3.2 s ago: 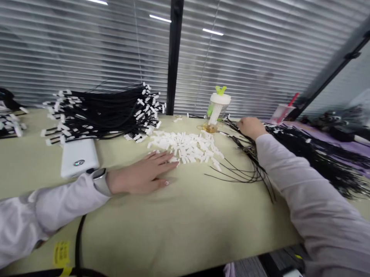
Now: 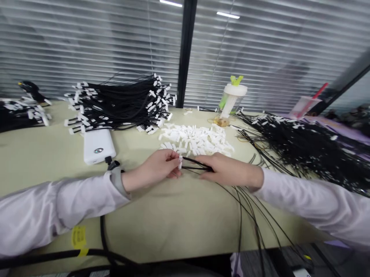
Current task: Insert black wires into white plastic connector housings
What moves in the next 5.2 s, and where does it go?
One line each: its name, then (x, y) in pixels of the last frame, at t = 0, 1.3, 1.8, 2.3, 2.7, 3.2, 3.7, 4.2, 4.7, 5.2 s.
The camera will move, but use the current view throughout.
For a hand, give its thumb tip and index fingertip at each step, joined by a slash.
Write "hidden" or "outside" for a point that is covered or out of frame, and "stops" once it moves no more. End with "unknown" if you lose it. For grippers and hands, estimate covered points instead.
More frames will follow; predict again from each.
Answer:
black wire bundle with white connector: (231, 189) (220, 178) (219, 189) (237, 188) (225, 188) (225, 189) (221, 198) (221, 202) (222, 203) (221, 208)
white plastic connector housing: hidden hidden hidden hidden (196, 152) (201, 151) (188, 169) (188, 174) (188, 179) (190, 178)
left hand: (183, 161)/(181, 164) (179, 172)/(177, 180) (178, 167)/(181, 167) (190, 177)/(191, 179) (190, 179)/(193, 181) (187, 179)/(191, 175) (190, 179)/(188, 181) (191, 183)/(188, 180) (193, 189)/(187, 188) (191, 183)/(186, 184)
right hand: (203, 174)/(194, 168) (226, 194)/(225, 189) (231, 205)/(238, 211) unknown

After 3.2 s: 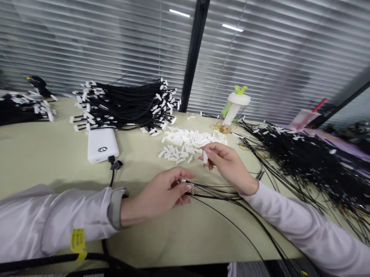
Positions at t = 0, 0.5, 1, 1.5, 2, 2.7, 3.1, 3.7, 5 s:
black wire bundle with white connector: (228, 196) (224, 205) (224, 209) (225, 210) (224, 216) (225, 216) (223, 215) (226, 204) (221, 208)
white plastic connector housing: (205, 157) (192, 174) (193, 179) (193, 184) (194, 183) (191, 177) (191, 175) (191, 172) (188, 171)
left hand: (191, 184)/(194, 180) (194, 184)/(192, 186) (194, 188)/(192, 185) (197, 194)/(191, 193) (195, 188)/(189, 189) (195, 184)/(189, 190) (195, 182)/(186, 191) (193, 178)/(187, 189) (193, 177)/(187, 187)
right hand: (206, 151)/(201, 153) (196, 170)/(197, 170) (204, 184)/(190, 179) (202, 180)/(191, 183) (200, 178)/(192, 180) (200, 189)/(206, 199) (207, 185)/(207, 191) (272, 124)/(276, 111) (209, 171)/(204, 172)

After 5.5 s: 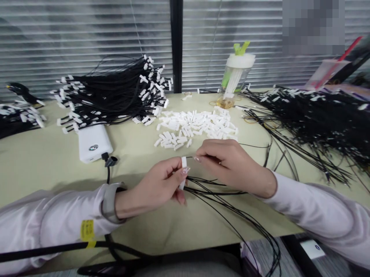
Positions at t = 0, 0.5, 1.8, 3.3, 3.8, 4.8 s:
black wire bundle with white connector: (223, 199) (221, 178) (222, 183) (221, 186) (220, 186) (219, 177)
white plastic connector housing: (184, 162) (174, 149) (182, 155) (183, 157) (184, 157) (174, 150)
left hand: (191, 169)/(184, 180) (180, 154)/(179, 166) (189, 161)/(182, 172) (188, 164)/(183, 175) (188, 165)/(184, 175) (182, 156)/(180, 168)
right hand: (199, 159)/(198, 165) (218, 163)/(226, 170) (229, 149)/(227, 152) (208, 156)/(209, 163) (209, 157)/(211, 164) (217, 137)/(222, 135)

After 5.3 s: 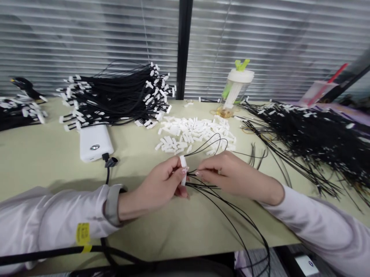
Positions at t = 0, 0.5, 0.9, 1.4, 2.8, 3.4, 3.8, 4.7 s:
right hand: (201, 172)/(211, 184) (198, 174)/(201, 179) (200, 175)/(200, 182) (220, 157)/(217, 161) (213, 160)/(209, 164) (212, 160)/(209, 162) (211, 162)/(207, 165) (206, 164)/(204, 166)

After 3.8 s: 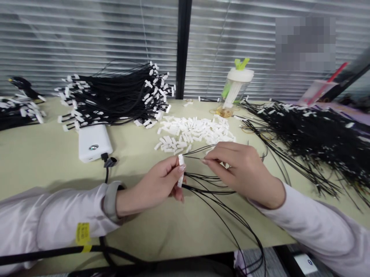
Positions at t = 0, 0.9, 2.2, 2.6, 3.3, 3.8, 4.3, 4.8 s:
black wire bundle with white connector: (217, 192) (217, 196) (215, 180) (214, 180) (217, 186) (209, 168) (214, 178) (212, 183)
white plastic connector housing: (181, 160) (185, 165) (175, 154) (176, 154) (179, 156) (164, 144) (173, 149) (177, 154)
left hand: (187, 167)/(183, 176) (190, 172)/(184, 182) (182, 159)/(179, 170) (182, 160)/(179, 171) (185, 162)/(180, 173) (171, 149)/(172, 157) (178, 155)/(176, 165) (181, 160)/(176, 170)
right hand: (210, 162)/(207, 164) (206, 164)/(203, 166) (214, 159)/(217, 166) (206, 169)/(212, 178) (217, 155)/(224, 157) (222, 128)/(220, 134) (228, 111)/(226, 92) (200, 149)/(204, 159)

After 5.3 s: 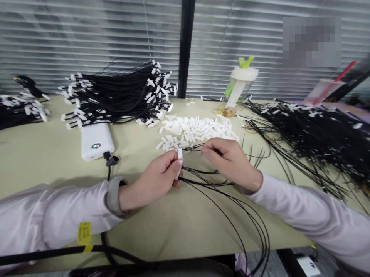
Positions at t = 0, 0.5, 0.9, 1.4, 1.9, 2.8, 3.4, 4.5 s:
black wire bundle with white connector: (215, 185) (218, 193) (214, 174) (208, 170) (212, 177) (214, 189) (215, 191) (206, 187)
white plastic connector housing: (180, 154) (183, 160) (170, 144) (168, 145) (174, 147) (179, 152) (180, 155) (180, 152)
left hand: (184, 161)/(180, 171) (186, 168)/(183, 177) (176, 151)/(175, 161) (174, 149)/(173, 158) (179, 154)/(176, 164) (183, 157)/(181, 170) (186, 163)/(183, 175) (184, 158)/(180, 169)
right hand: (203, 149)/(207, 159) (198, 156)/(197, 163) (221, 134)/(223, 139) (213, 158)/(211, 160) (274, 109)/(282, 85) (217, 152)/(214, 156) (210, 157)/(205, 161) (210, 173)/(217, 181)

